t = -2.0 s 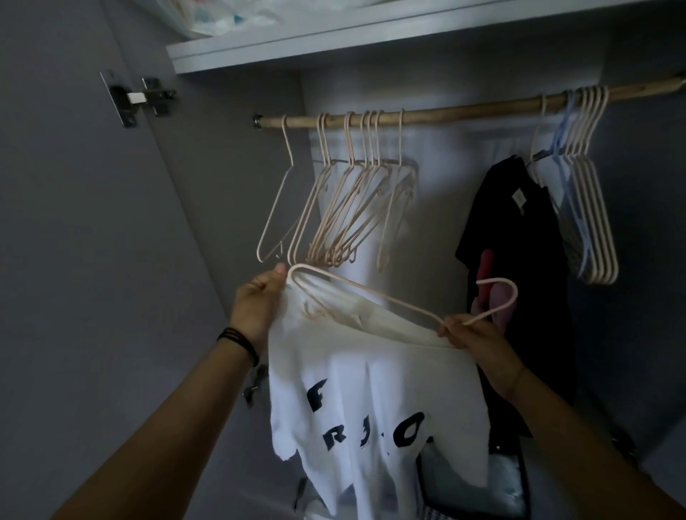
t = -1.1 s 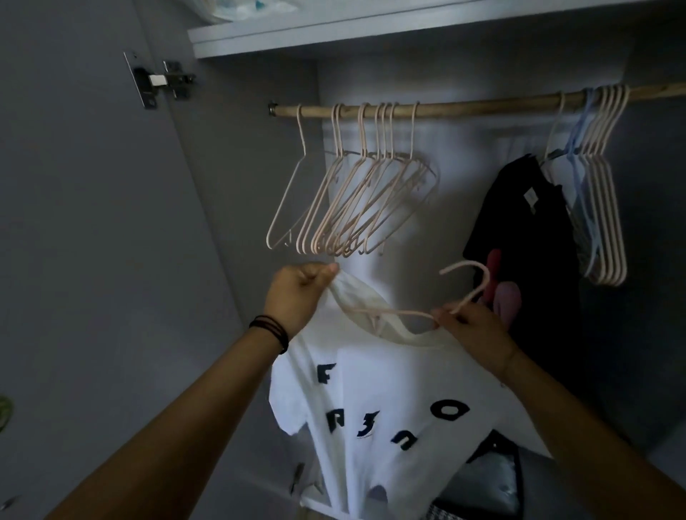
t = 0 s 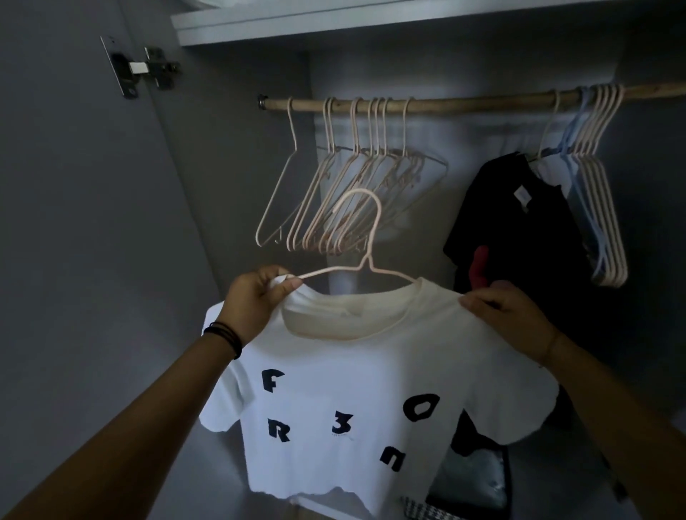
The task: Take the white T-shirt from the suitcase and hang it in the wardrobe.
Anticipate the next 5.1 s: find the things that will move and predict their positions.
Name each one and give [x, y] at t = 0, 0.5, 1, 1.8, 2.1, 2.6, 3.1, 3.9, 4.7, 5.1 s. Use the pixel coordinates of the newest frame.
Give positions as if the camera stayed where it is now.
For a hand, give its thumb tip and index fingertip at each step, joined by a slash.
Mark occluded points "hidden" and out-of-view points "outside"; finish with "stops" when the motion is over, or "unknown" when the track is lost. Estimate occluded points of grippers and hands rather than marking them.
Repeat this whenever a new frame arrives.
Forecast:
white T-shirt with black letters: [359, 397] [371, 390] [391, 412] [446, 451] [499, 456] [504, 407] [500, 293] [509, 293] [496, 313] [496, 313]
pale pink hanger: [364, 281] [383, 278] [388, 281] [446, 318] [488, 313] [511, 260] [522, 153] [526, 161] [509, 211] hidden
left hand: [297, 280]/[295, 288] [309, 278]/[306, 281] [308, 293]/[303, 310] [410, 308]/[409, 329] [502, 321]/[519, 339] [512, 268]/[522, 271] [526, 174]/[536, 177] [524, 185]/[515, 185] [329, 375]/[332, 371] outside
right hand: [465, 299]/[456, 307] [440, 286]/[455, 306] [451, 276]/[457, 297] [516, 350]/[513, 378] [538, 343]/[529, 371] [523, 349]/[534, 335] [541, 224]/[539, 246] [527, 217]/[520, 228] [373, 424]/[384, 395] outside

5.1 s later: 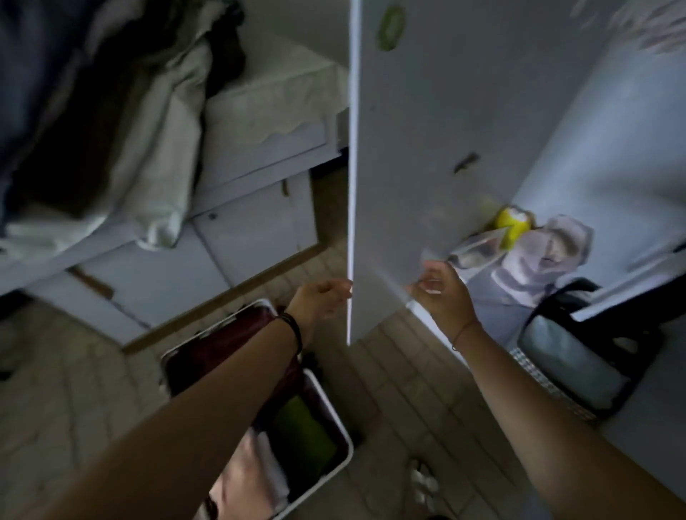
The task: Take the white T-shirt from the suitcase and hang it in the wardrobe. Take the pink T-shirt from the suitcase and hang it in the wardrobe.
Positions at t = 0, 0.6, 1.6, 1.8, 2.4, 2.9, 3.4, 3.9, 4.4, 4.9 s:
peach-pink T-shirt: [241, 480] [241, 480] [236, 488] [235, 490] [167, 491] [63, 478] [170, 355] [200, 201] [182, 252] [136, 266]
left hand: [348, 287]/[350, 286] [249, 452]/[250, 450] [229, 482]/[217, 487] [225, 485]/[215, 488] [163, 476]/[154, 479] [78, 393]/[88, 386] [165, 275]/[134, 239] [145, 202]/[137, 211] [73, 95]/[81, 109] outside
right hand: [405, 290]/[418, 270] [284, 388]/[289, 375] [233, 471]/[240, 456] [229, 475]/[234, 463] [168, 464]/[173, 445] [59, 357]/[87, 328] [167, 153]/[189, 168] [233, 38]/[234, 66] [263, 68]/[250, 77] [200, 150]/[217, 166]

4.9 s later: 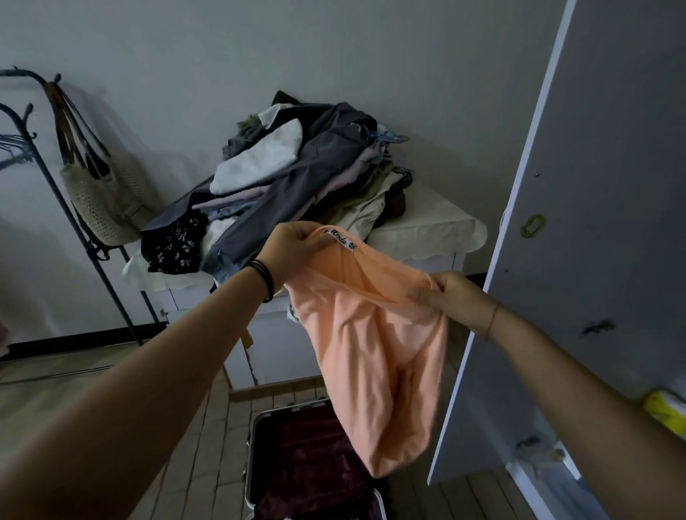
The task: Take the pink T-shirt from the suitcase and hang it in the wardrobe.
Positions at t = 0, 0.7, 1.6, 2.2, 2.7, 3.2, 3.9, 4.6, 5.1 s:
peach-pink T-shirt: [375, 343] [364, 373] [499, 389] outside outside outside outside outside outside
left hand: [332, 231]/[335, 231] [315, 288]/[290, 299] [487, 242]/[486, 267] [668, 228]/[680, 242] outside outside outside outside outside
right hand: [405, 289]/[404, 296] [448, 224]/[438, 234] [661, 325]/[641, 344] outside outside outside outside outside outside

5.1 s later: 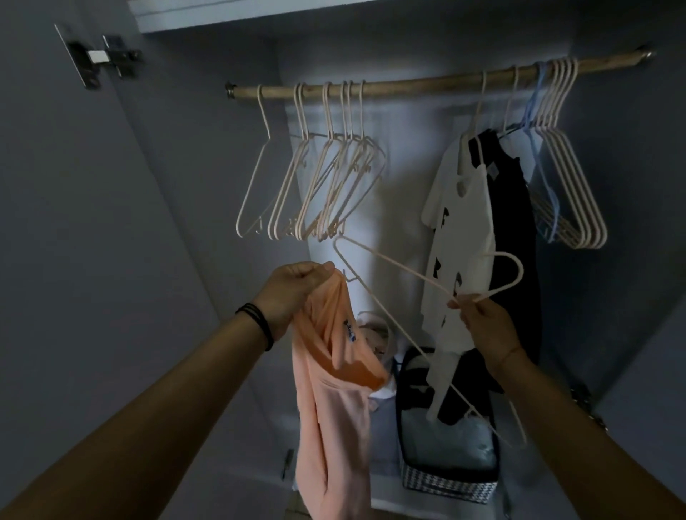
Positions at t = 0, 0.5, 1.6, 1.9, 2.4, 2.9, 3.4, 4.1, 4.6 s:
peach-pink T-shirt: [334, 397] [351, 403] [358, 360] [369, 366] [385, 390] [394, 402] [374, 395] [353, 385] [398, 386]
pale pink hanger: [434, 311] [419, 270] [392, 305] [407, 310] [396, 294] [393, 281] [349, 269] [331, 265] [396, 265]
left hand: [331, 263]/[340, 274] [349, 283]/[354, 298] [317, 244]/[331, 250] [284, 248]/[301, 262] [319, 269]/[314, 284] [308, 293]/[316, 287] [271, 285]/[276, 281] [255, 284]/[261, 279] [356, 260]/[350, 264]
right hand: [462, 298]/[448, 302] [456, 269]/[443, 275] [418, 307]/[420, 317] [425, 304]/[434, 315] [395, 272]/[394, 285] [381, 262]/[393, 274] [408, 269]/[408, 269] [416, 268]/[437, 280] [483, 291]/[476, 307]

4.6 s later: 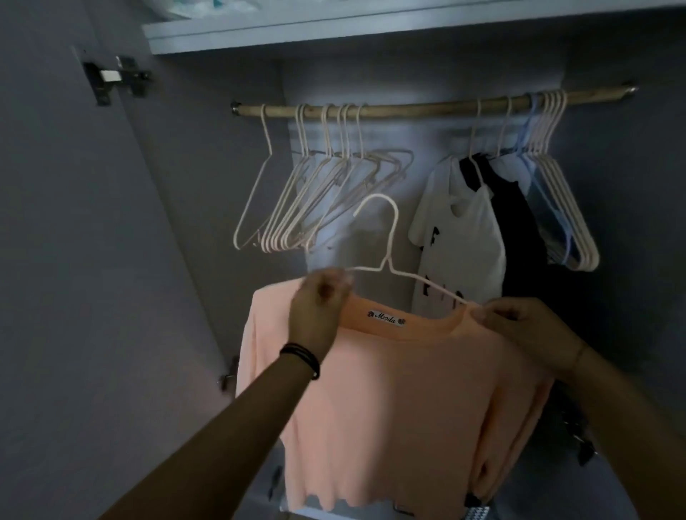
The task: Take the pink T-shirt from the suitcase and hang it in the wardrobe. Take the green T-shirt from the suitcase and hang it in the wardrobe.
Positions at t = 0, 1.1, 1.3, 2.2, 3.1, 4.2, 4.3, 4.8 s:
peach-pink T-shirt: [386, 402] [462, 329] [461, 298] [455, 295] [453, 377] stops
pale pink hanger: [388, 282] [459, 208] [459, 174] [459, 176] hidden hidden hidden hidden
left hand: [349, 276]/[344, 279] [472, 207]/[480, 218] [471, 182]/[489, 187] [454, 198]/[450, 193] outside outside outside outside
right hand: [472, 310]/[466, 325] [490, 276]/[484, 292] [485, 216]/[478, 231] [460, 216]/[463, 212] outside/[253, 499] outside outside outside

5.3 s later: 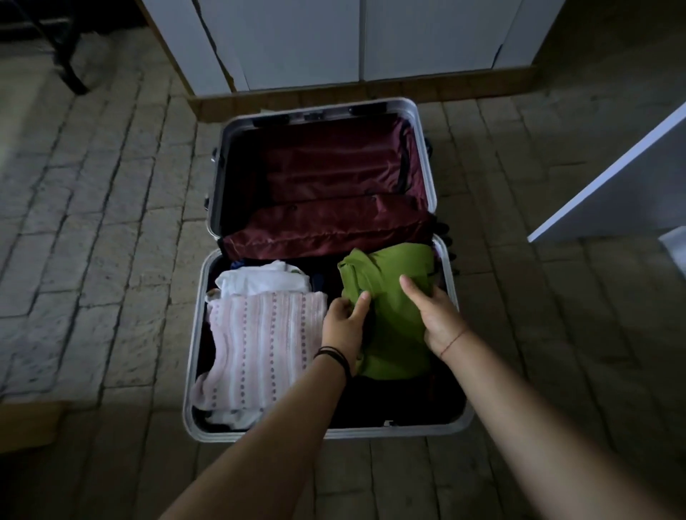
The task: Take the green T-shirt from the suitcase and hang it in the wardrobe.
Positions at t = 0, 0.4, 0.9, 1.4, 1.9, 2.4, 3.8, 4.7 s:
left hand: [368, 289]/[364, 302] outside unknown

